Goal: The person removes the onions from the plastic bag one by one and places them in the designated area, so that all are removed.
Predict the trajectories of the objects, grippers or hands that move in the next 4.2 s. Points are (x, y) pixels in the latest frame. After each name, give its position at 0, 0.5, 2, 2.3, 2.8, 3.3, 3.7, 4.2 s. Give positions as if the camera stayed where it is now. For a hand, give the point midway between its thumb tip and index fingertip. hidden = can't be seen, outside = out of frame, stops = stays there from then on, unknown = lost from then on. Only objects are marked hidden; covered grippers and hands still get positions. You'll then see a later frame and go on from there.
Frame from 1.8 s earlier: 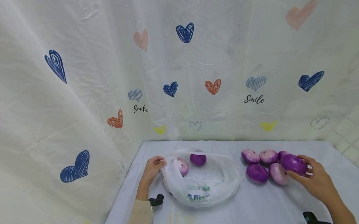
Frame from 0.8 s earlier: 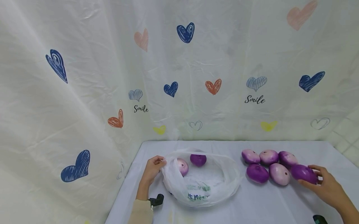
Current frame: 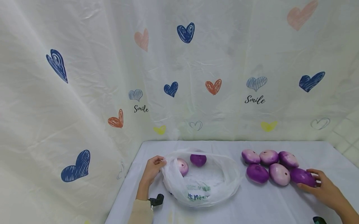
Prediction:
right hand: (310, 177) (310, 176) (246, 166) (216, 171) (193, 170) (187, 168) stops

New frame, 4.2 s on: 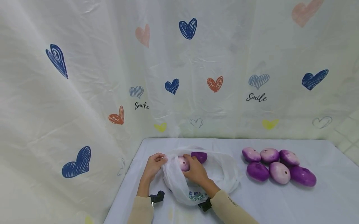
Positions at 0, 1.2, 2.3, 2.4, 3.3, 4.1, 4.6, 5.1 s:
pale pink-purple onion: (182, 164) (201, 165) (237, 166) (240, 167) (262, 178) (269, 189) (270, 191) (271, 191)
right hand: (186, 165) (205, 166) (242, 167) (244, 168) (267, 178) (274, 189) stops

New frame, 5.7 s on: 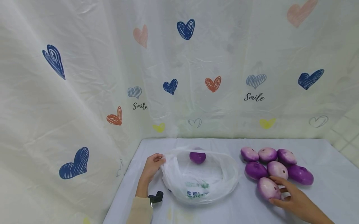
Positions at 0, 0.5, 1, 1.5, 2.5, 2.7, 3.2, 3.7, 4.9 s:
dark purple onion: (197, 156) (197, 156) (197, 156) (197, 156) (197, 156) (197, 156) (197, 162) (198, 164) (218, 169)
right hand: (276, 189) (268, 173) (225, 170) (206, 165) (202, 156) (202, 158) (201, 163) (202, 166) (222, 171)

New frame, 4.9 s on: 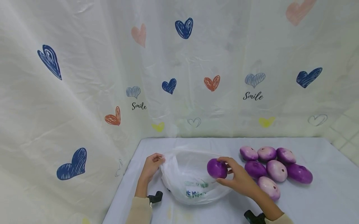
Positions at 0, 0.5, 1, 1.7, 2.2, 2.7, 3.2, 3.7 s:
dark purple onion: (217, 169) (232, 170) (249, 171) (274, 175) (288, 179) (296, 184) (297, 189) (295, 192)
right hand: (222, 171) (237, 172) (255, 173) (281, 175) (296, 180) (304, 185) (305, 189) (302, 192)

